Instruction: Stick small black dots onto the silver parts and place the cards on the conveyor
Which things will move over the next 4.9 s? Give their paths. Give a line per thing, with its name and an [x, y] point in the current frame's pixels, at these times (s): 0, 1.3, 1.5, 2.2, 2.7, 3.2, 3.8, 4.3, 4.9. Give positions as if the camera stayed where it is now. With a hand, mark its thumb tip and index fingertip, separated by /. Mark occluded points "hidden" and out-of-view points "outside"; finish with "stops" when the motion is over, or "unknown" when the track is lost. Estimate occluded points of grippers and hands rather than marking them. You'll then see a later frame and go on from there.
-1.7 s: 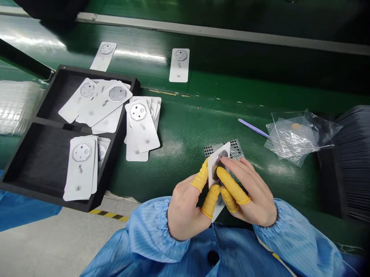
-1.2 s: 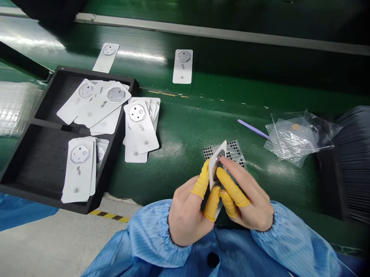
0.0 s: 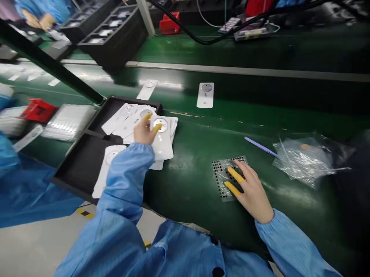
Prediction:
white phone back card with silver camera plate: [205, 95] [205, 95] [205, 95] [221, 91] [244, 180] [247, 188] [234, 179] [211, 192] [218, 198]
clear sheet of black dot stickers: [230, 178] [237, 177] [238, 177] [252, 184] [267, 191] [267, 191] [267, 191] [267, 191] [236, 174]

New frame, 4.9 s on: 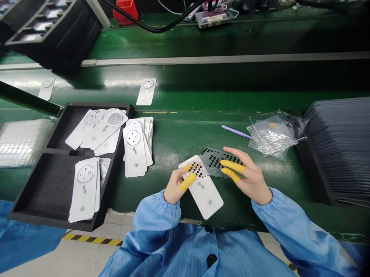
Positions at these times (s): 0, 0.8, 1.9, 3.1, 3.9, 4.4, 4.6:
white phone back card with silver camera plate: [202, 189] [202, 189] [210, 191] [210, 184] [136, 145] [139, 156] [139, 156]
clear sheet of black dot stickers: [213, 164] [208, 165] [198, 160] [198, 160] [204, 162] [206, 167] [206, 166]
left hand: [199, 173]/[200, 167] [204, 177]/[206, 171] [208, 190]/[210, 189] [207, 186]/[211, 170] [133, 133]/[131, 135] [184, 166]/[171, 151] [202, 173]/[191, 159]
right hand: [226, 169]/[221, 163] [213, 166]/[208, 164] unknown

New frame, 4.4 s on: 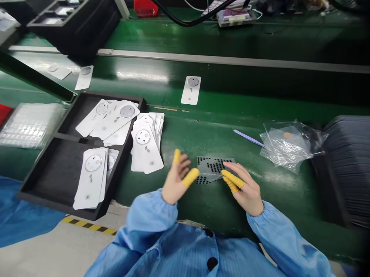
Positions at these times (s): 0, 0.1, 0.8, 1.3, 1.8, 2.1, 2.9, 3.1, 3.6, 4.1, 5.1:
white phone back card with silver camera plate: [191, 90] [191, 90] [191, 90] [191, 90] [216, 104] [231, 112] [246, 175] [243, 176] [237, 171] [241, 175] [213, 178]
left hand: [193, 168]/[180, 150] [212, 177]/[199, 160] [212, 174]/[201, 166] [201, 160]/[191, 137] unknown
right hand: [229, 179]/[224, 172] [228, 179]/[223, 171] [221, 180]/[213, 180] [222, 173]/[216, 170] [229, 174]/[222, 171] [251, 165]/[251, 161] [245, 175]/[246, 170] [243, 179]/[245, 170] [236, 190]/[236, 168] [242, 179]/[255, 157] [251, 175]/[236, 166]

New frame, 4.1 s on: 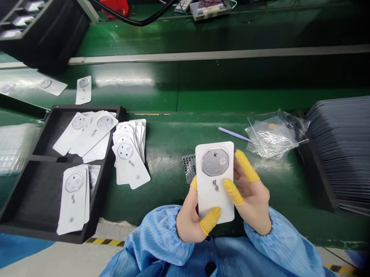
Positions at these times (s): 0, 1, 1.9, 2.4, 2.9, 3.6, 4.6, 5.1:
white phone back card with silver camera plate: [215, 182] [189, 190] [193, 182] [192, 182] [185, 184] [191, 195] [191, 195] [175, 190]
clear sheet of black dot stickers: [191, 169] [191, 169] [191, 169] [191, 169] [191, 169] [197, 173] [199, 172] [201, 168]
left hand: [220, 202]/[209, 169] [186, 180]/[188, 174] [193, 193]/[200, 192] [190, 190]/[196, 195] [185, 177]/[184, 177] [194, 181]/[197, 176] [194, 181]/[198, 179] [180, 181]/[178, 166]
right hand: [225, 182]/[234, 157] [229, 180]/[212, 172] [202, 202]/[193, 182] [197, 206]/[193, 179] [199, 192]/[198, 171] [214, 177]/[207, 170] [200, 178]/[197, 175] [203, 174]/[201, 171]

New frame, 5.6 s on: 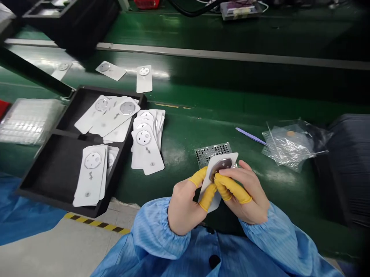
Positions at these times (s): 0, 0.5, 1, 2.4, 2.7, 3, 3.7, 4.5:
white phone back card with silver camera plate: [217, 182] [217, 182] [221, 184] [214, 181] [202, 187] [204, 185] [170, 161] [216, 187]
left hand: [215, 187]/[218, 170] [219, 192]/[220, 173] [221, 193]/[224, 179] [215, 175]/[212, 164] [203, 165]/[202, 171] [205, 167]/[207, 166] [172, 147]/[170, 144] [212, 172]/[211, 168]
right hand: [221, 182]/[220, 174] [226, 188]/[216, 173] [227, 191]/[223, 171] [223, 176]/[232, 156] [211, 180]/[217, 164] [213, 174]/[217, 160] [211, 175]/[212, 158] [227, 188]/[229, 186]

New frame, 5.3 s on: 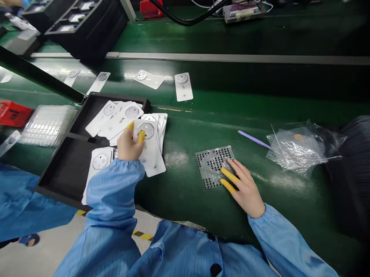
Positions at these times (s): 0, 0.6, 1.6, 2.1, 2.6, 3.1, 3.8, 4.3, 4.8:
white phone back card with silver camera plate: [145, 141] [142, 148] stops
white phone back card with silver camera plate: [183, 87] [183, 87] [183, 87] [193, 84] [209, 104] [269, 178] [249, 172] [250, 171] [242, 172]
clear sheet of black dot stickers: [216, 167] [214, 165] [219, 176] [226, 177] stops
left hand: [148, 133]/[138, 123] [214, 173]/[211, 169] [203, 139]/[195, 132] [192, 89]/[186, 88] unknown
right hand: [225, 181]/[222, 169] [228, 184]/[225, 173] [219, 178]/[215, 173] [226, 178]/[224, 175] [230, 174]/[227, 173] [245, 176]/[250, 169] [238, 196]/[235, 177] [244, 196]/[241, 177] [238, 181]/[247, 163]

